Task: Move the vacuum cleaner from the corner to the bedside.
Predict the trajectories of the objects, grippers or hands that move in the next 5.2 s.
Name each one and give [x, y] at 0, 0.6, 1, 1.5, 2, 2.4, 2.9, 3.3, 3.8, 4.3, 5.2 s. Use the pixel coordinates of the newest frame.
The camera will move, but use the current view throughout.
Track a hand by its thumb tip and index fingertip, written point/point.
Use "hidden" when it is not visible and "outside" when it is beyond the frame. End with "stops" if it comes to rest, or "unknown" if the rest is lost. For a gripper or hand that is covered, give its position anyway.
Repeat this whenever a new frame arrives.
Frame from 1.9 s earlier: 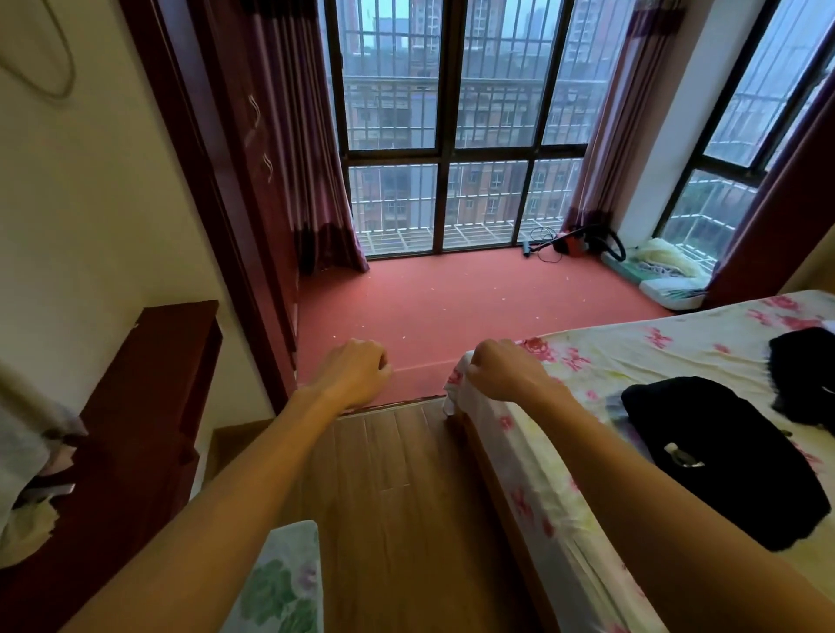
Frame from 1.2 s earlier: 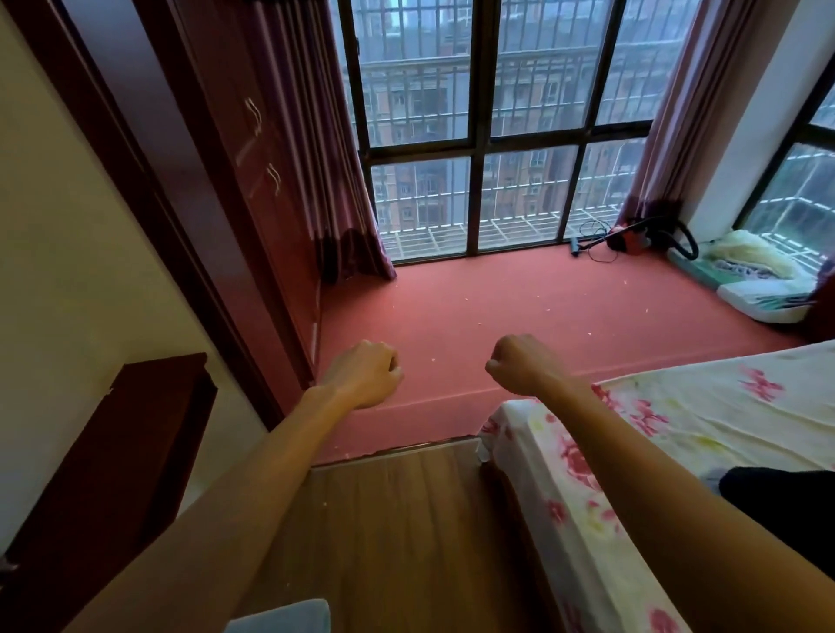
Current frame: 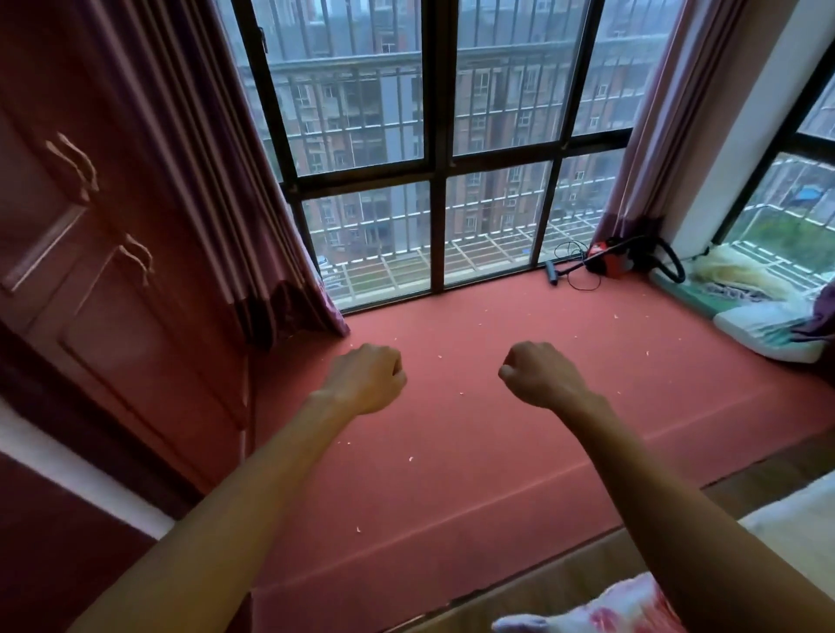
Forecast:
left hand: [400, 369]/[396, 374] [425, 253]/[423, 262] [452, 215]/[446, 223] [525, 184]/[520, 190] [559, 166]/[554, 172] [580, 145]/[574, 151] [619, 134]/[614, 139] [633, 130]/[629, 135] [640, 130]/[633, 135] [635, 155]/[632, 155] [608, 222]/[610, 224]
right hand: [507, 371]/[520, 387] [491, 269]/[497, 279] [511, 232]/[514, 242] [572, 202]/[573, 210] [599, 181]/[600, 189] [616, 158]/[616, 162] [651, 146]/[648, 150] [662, 141]/[660, 147] [669, 136]/[668, 143] [661, 156]/[662, 160] [628, 227]/[626, 226]

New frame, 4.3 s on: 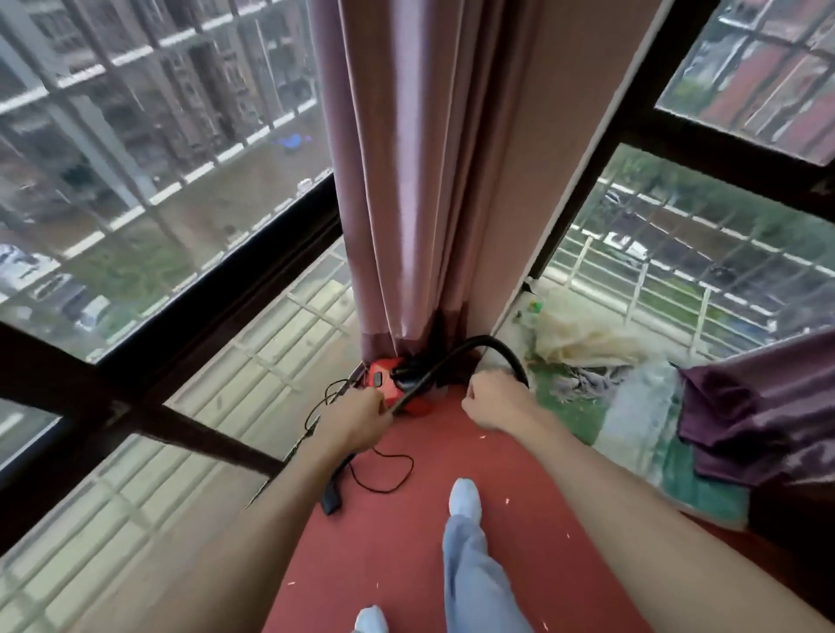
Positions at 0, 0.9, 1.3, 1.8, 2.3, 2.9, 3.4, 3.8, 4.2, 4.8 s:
black vacuum wand with hose and floor nozzle: [408, 394] [408, 394] [401, 409] [402, 413] [401, 408] [402, 401] [403, 404] [392, 403] stops
black power cord with plug: [359, 450] [359, 450] [359, 450] [359, 450] [359, 450] [342, 422] [344, 405] [353, 387] [352, 388] [335, 384]
left hand: [384, 409]/[376, 421] [381, 404]/[386, 401] [385, 424]/[390, 420] [383, 434]/[388, 434] [359, 421]/[333, 432] [361, 433]/[336, 443] [351, 420]/[352, 416] [358, 396]/[360, 400] [348, 416]/[350, 407] [333, 393]/[336, 396]
right hand: [468, 396]/[476, 406] [421, 386]/[415, 374] [420, 386]/[415, 383] [418, 398]/[416, 390] [417, 388]/[413, 386] [426, 387]/[421, 381] [434, 387]/[428, 383] [397, 388]/[393, 378] [373, 358]/[368, 346] [356, 365]/[356, 366]

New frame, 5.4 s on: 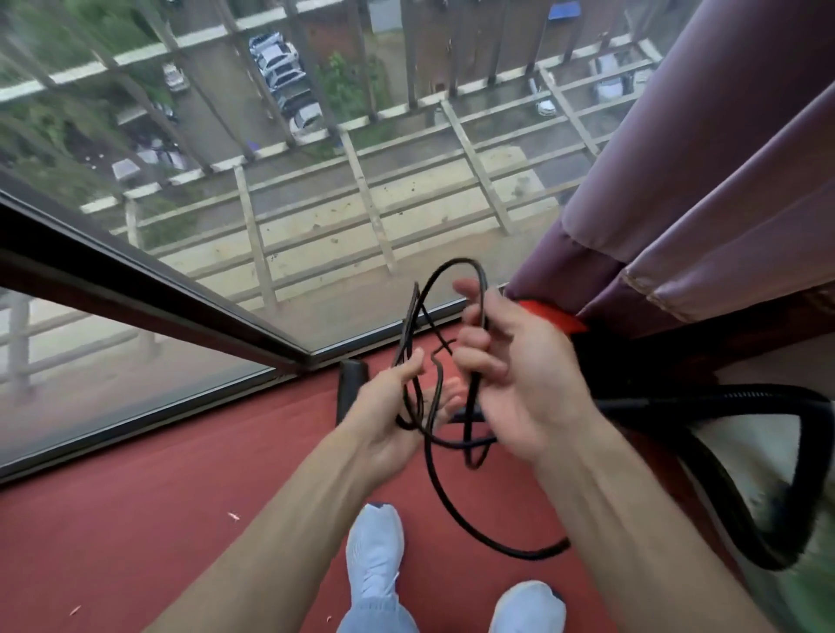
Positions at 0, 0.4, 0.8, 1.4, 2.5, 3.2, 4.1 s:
red and black vacuum cleaner: [561, 329] [561, 329] [561, 329] [561, 329] [572, 367] [612, 402] hidden
black vacuum wand with hose and floor nozzle: [613, 409] [613, 409] [613, 409] [598, 411] [635, 421] [676, 487] hidden
black power cord with plug: [441, 378] [485, 405] [495, 418] [548, 380] [600, 343] [631, 364] hidden
left hand: [432, 349]/[443, 364] [486, 317]/[486, 364] [518, 378]/[512, 394] [556, 393]/[547, 397] [597, 377]/[597, 349] [610, 422]/[609, 396] outside
right hand: [482, 293]/[457, 284] [478, 371]/[475, 371] [520, 387]/[506, 390] [642, 418]/[639, 391] [662, 406]/[687, 392] [691, 456]/[687, 456] unknown

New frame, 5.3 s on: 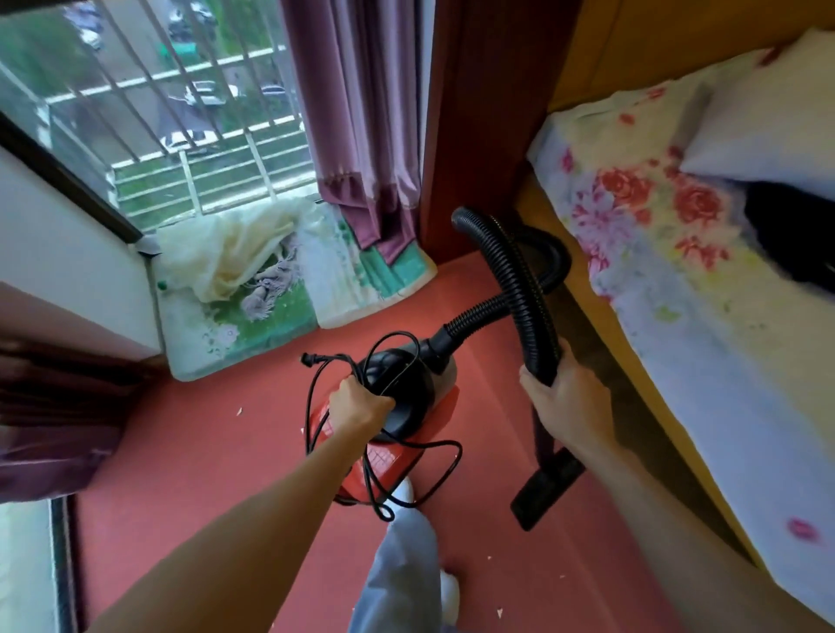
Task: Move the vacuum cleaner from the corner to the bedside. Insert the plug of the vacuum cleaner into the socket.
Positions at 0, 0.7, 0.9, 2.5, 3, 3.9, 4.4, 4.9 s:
red and black vacuum cleaner: [389, 407] [427, 332] [445, 323] [412, 326] stops
black vacuum wand with hose and floor nozzle: [543, 411] [575, 198] [615, 196] [421, 311] [444, 324] stops
black power cord with plug: [359, 385] [396, 301] [426, 285] [412, 293] [402, 291] [442, 283] [500, 211] [510, 141]
left hand: [385, 406]/[373, 402] [430, 316]/[424, 309] [445, 302]/[446, 290] [415, 319]/[423, 319] [396, 292]/[407, 290] [413, 292]/[427, 276] [462, 263]/[458, 259] [456, 232]/[458, 231]
right hand: [520, 369]/[532, 360] [555, 270]/[563, 273] [569, 278]/[577, 277] [423, 334]/[423, 346] [449, 323]/[444, 322] [456, 256]/[455, 270] [530, 123]/[526, 149] [607, 1]/[593, 16]

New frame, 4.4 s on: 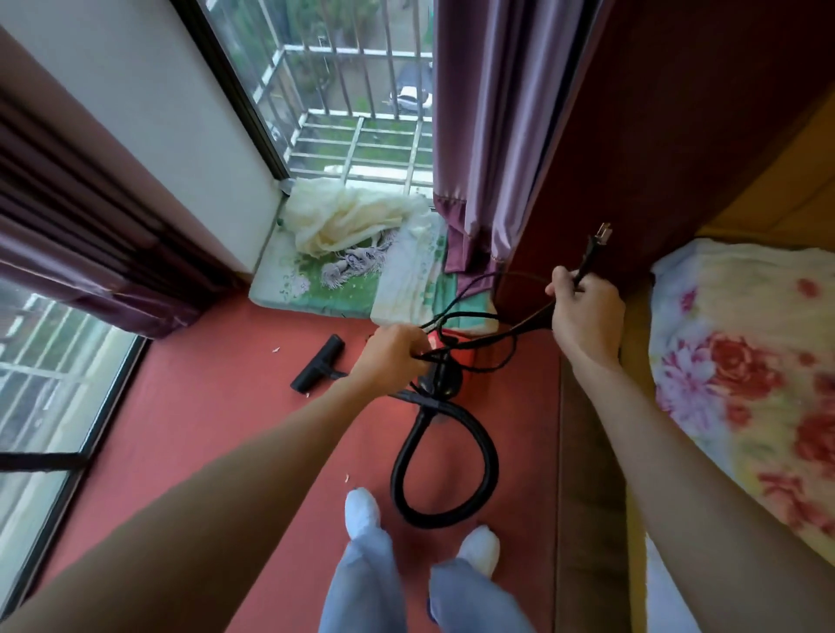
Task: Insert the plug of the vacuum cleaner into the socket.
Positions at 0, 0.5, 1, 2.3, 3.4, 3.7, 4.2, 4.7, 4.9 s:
black power cord with plug: [483, 337] [492, 285] [506, 263] [509, 274] [679, 240] [690, 213] outside outside outside
left hand: [422, 363]/[423, 356] [412, 337]/[424, 334] [466, 316]/[510, 294] [531, 264]/[531, 277] [583, 278]/[593, 265] [554, 247]/[577, 236] [828, 154]/[833, 179] outside outside
right hand: [559, 267]/[543, 291] [657, 195]/[632, 203] [656, 195]/[644, 200] [528, 252]/[530, 234] [738, 237]/[728, 237] [761, 143]/[752, 148] outside outside outside

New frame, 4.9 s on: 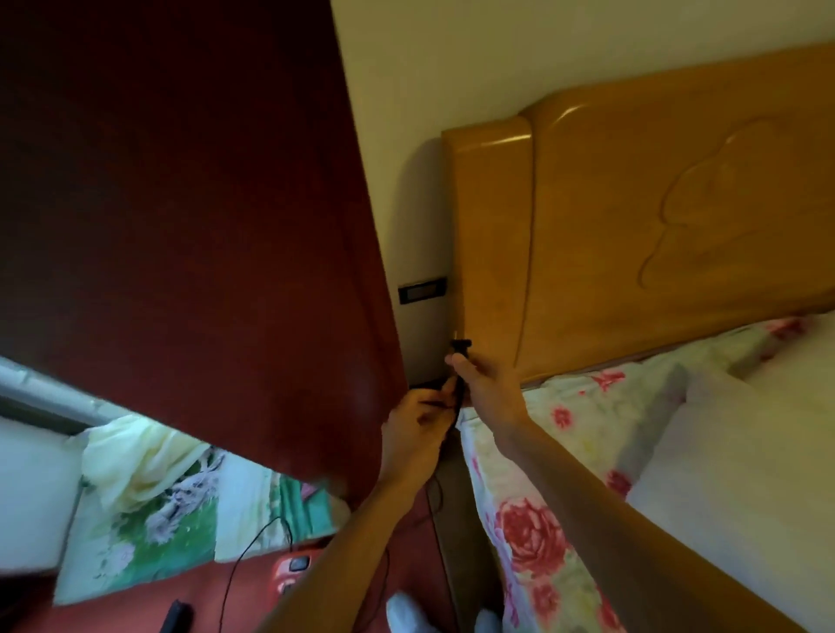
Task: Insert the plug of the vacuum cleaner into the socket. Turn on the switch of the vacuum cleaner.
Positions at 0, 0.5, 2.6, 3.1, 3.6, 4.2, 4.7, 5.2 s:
black power cord with plug: [459, 385] [456, 307] hidden [417, 299] [207, 615] stops
left hand: [447, 411]/[451, 403] [454, 352]/[461, 340] unknown
right hand: [454, 357]/[445, 374] [449, 303]/[448, 317] unknown

